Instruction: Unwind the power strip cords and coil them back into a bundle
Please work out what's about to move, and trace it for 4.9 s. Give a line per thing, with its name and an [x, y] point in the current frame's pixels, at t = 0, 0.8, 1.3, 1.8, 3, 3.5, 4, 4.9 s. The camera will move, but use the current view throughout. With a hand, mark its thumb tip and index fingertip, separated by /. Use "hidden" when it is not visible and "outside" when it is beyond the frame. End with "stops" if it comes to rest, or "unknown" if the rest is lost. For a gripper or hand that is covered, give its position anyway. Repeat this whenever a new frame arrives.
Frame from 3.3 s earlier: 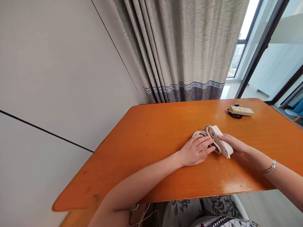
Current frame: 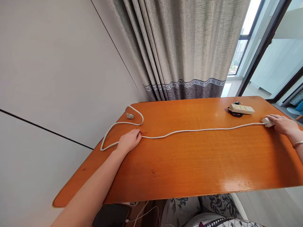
cream power strip with black cord: [242, 109] [237, 109] [226, 109] [204, 98] [269, 117] [258, 115] [255, 115] [261, 114]
left hand: [140, 133]/[141, 135] [151, 129]/[151, 128] [167, 130]/[168, 128] [196, 131]/[195, 117] [143, 120]/[139, 111] [130, 131]/[129, 130] [149, 131]/[147, 131] [182, 137]/[184, 120]

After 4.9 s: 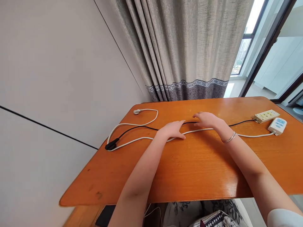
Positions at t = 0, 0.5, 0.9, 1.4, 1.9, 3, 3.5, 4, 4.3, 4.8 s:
white power strip with white cord: [277, 126] [277, 126] [276, 127] [275, 128] hidden [279, 129] [279, 131] [279, 128] [280, 129] [271, 128]
left hand: [184, 138]/[186, 122] [183, 134]/[183, 131] [178, 121]/[177, 119] [149, 122]/[147, 123] [75, 109]/[81, 106] [176, 110]/[178, 111] [150, 114]/[150, 116] [140, 135]/[138, 135] [138, 136]/[136, 133] [159, 139]/[155, 116]
right hand: [194, 124]/[193, 117] [195, 130]/[191, 121] [187, 137]/[186, 132] [183, 142]/[182, 142] [184, 143]/[183, 143] [222, 91]/[224, 96] [262, 111]/[266, 112] [252, 133]/[256, 133] [252, 134]/[255, 133] [242, 145]/[239, 133]

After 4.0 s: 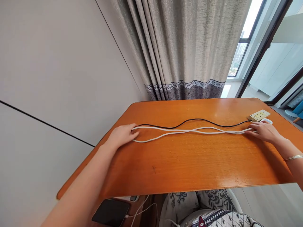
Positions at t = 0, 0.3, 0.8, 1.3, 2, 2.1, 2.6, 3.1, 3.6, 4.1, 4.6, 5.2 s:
white power strip with white cord: [266, 122] [265, 123] [262, 125] [262, 126] [259, 127] [261, 126] [262, 124] [255, 125] [240, 130] [226, 131] [220, 131] [217, 130]
cream power strip with black cord: [259, 115] [259, 115] [259, 115] [260, 116] [257, 116] [258, 116] [259, 115] [255, 116] [243, 119] [225, 120] stops
left hand: [139, 132]/[137, 131] [137, 132]/[135, 130] [158, 135]/[154, 113] [173, 132]/[174, 124] [164, 125]/[165, 124] [163, 129]/[161, 130] [153, 123]/[150, 125] [139, 111]/[141, 114] [169, 102]/[168, 108] [196, 116]/[194, 116] [197, 126]/[200, 121] [192, 125]/[194, 124]
right hand: [246, 130]/[249, 131] [245, 132]/[248, 131] [236, 142]/[234, 130] [212, 132]/[212, 125] [220, 130]/[223, 134] [225, 123]/[228, 127] [234, 103]/[234, 109] [226, 122]/[228, 127] [209, 127]/[210, 128] [195, 130]/[193, 128] [200, 112]/[205, 116] [205, 104]/[204, 110]

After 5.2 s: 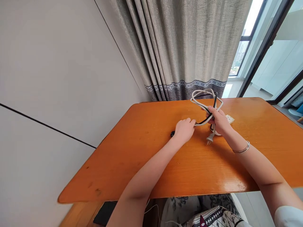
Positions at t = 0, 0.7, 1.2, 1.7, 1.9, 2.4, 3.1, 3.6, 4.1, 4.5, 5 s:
cream power strip with black cord: [228, 120] [223, 121] [222, 122] [221, 121] [221, 121] [218, 122] stops
left hand: [193, 126]/[195, 126] [193, 122]/[192, 119] [187, 116]/[185, 112] [182, 116]/[184, 107] [182, 115]/[184, 107] [178, 110]/[184, 105] [173, 107]/[172, 106] [172, 109]/[176, 108] [176, 110]/[181, 108] [169, 109]/[174, 105] [182, 112]/[175, 101]
right hand: [207, 106]/[205, 112] [197, 118]/[195, 118] [196, 122]/[194, 128] [197, 124]/[190, 119] [195, 126]/[190, 126] [189, 131]/[185, 126] [188, 135]/[181, 126] [189, 140]/[179, 133] [190, 141]/[178, 135] [191, 137]/[182, 131] [192, 132]/[185, 127]

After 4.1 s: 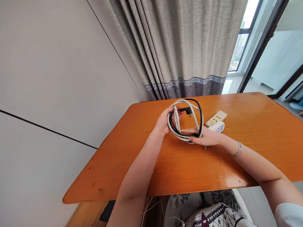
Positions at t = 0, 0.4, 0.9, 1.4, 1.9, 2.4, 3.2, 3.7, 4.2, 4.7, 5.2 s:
white power strip with white cord: [217, 127] [218, 126] [218, 125] [220, 125] [220, 125] [220, 124] [220, 124] [212, 121] [211, 121] [214, 122] [218, 120]
cream power strip with black cord: [217, 119] [217, 117] [217, 117] [217, 116] [217, 115] [217, 115] [216, 115] [210, 118] [209, 117] [210, 119] [213, 116]
left hand: [174, 108]/[179, 106] [167, 107]/[172, 103] [180, 110]/[173, 99] [174, 106]/[175, 105] [183, 122]/[180, 98] [181, 111]/[178, 104] [144, 103]/[143, 102] [166, 102]/[170, 101] [180, 115]/[174, 116] [188, 119]/[185, 114] [168, 106]/[160, 104]
right hand: [189, 139]/[177, 133] [190, 134]/[181, 129] [191, 130]/[183, 125] [191, 123]/[185, 121] [189, 121]/[187, 123] [190, 119]/[187, 124] [191, 117]/[188, 115] [208, 104]/[204, 98] [204, 112]/[201, 109] [204, 112]/[202, 105] [206, 105]/[206, 98]

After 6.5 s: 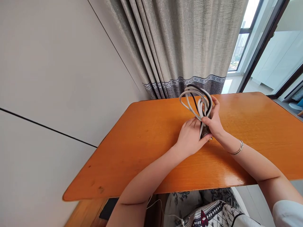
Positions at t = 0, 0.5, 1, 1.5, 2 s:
white power strip with white cord: [205, 130] [201, 131] [197, 133] [193, 134] [197, 147]
cream power strip with black cord: hidden [211, 115] [210, 113] [206, 129] [208, 132]
left hand: [211, 134]/[205, 127] [204, 133]/[207, 125] [203, 130]/[205, 125] unknown
right hand: [202, 118]/[209, 95] [186, 138]/[197, 98] [189, 124]/[194, 103] [211, 104]/[203, 96] [207, 105]/[199, 98]

